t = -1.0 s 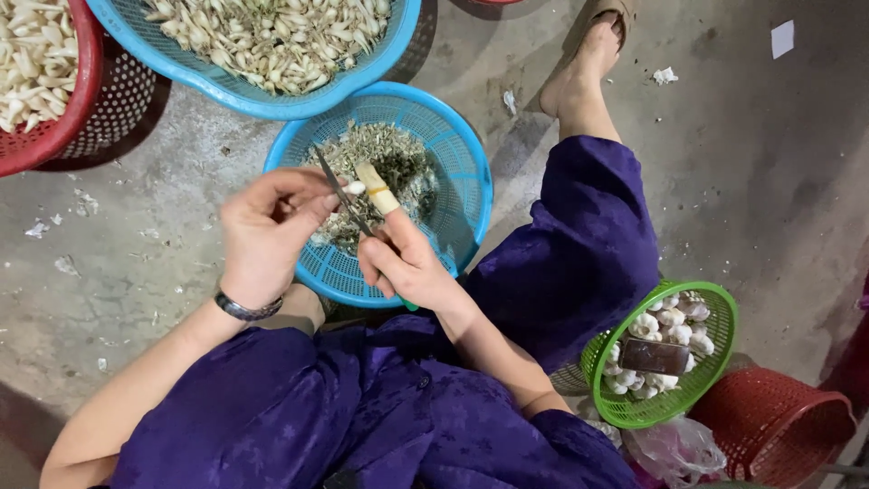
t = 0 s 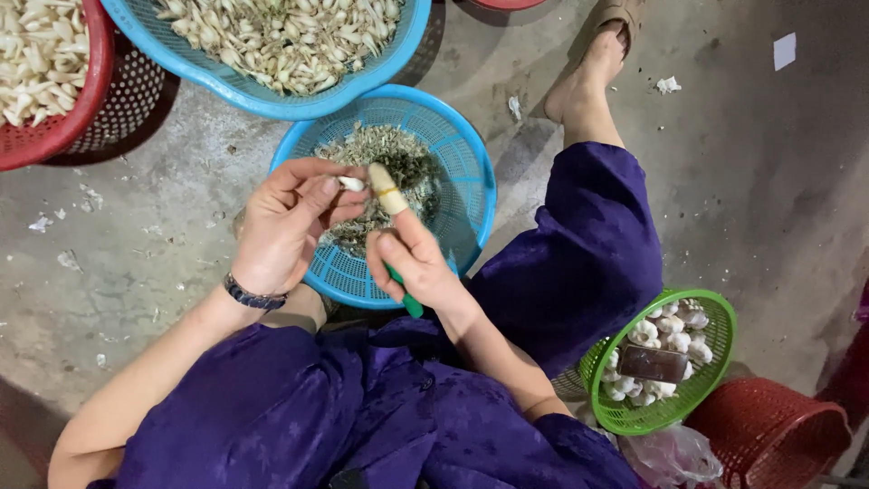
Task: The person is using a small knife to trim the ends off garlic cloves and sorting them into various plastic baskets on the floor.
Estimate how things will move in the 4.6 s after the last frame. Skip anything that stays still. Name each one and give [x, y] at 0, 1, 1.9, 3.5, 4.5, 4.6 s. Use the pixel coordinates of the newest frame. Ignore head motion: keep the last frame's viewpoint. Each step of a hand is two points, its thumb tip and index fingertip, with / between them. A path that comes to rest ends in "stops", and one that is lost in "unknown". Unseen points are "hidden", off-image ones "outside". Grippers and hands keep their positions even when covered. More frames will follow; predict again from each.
small green-handled knife: [384, 239] [393, 237] [386, 240] [388, 228] [414, 314] [424, 319]
white garlic clove: [350, 183] [354, 201] [342, 205] hidden hidden hidden
white garlic clove: hidden hidden hidden hidden [390, 288] [376, 304]
left hand: [334, 183]/[337, 165] [346, 217]/[345, 198] [333, 214]/[336, 206] unknown
right hand: [383, 236]/[377, 170] [389, 236]/[377, 180] [386, 237]/[373, 183] [386, 209]/[377, 170] [429, 338]/[410, 287] [437, 338]/[417, 286]

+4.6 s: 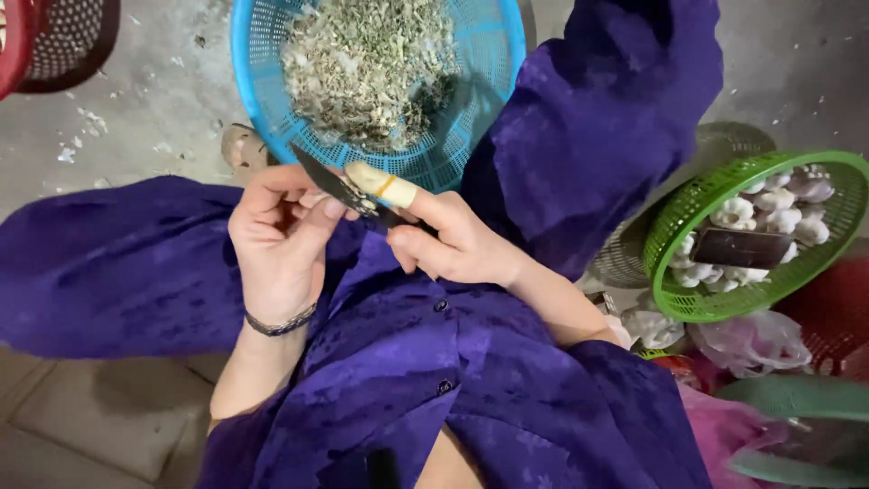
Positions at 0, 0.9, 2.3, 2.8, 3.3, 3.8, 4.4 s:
small green-handled knife: [377, 212] [382, 213] [380, 182] [361, 188] [385, 153] [384, 145] [391, 158]
white garlic clove: [318, 198] [336, 184] [334, 163] [310, 157] hidden hidden hidden
left hand: [338, 205]/[316, 181] [337, 193]/[318, 183] [325, 174]/[317, 160] [322, 161]/[316, 148] [269, 134]/[272, 123] unknown
right hand: [397, 233]/[364, 175] [392, 216]/[360, 158] [387, 204]/[358, 141] [371, 203]/[347, 138] [383, 151]/[371, 96] [387, 166]/[376, 115] [379, 143]/[370, 78]

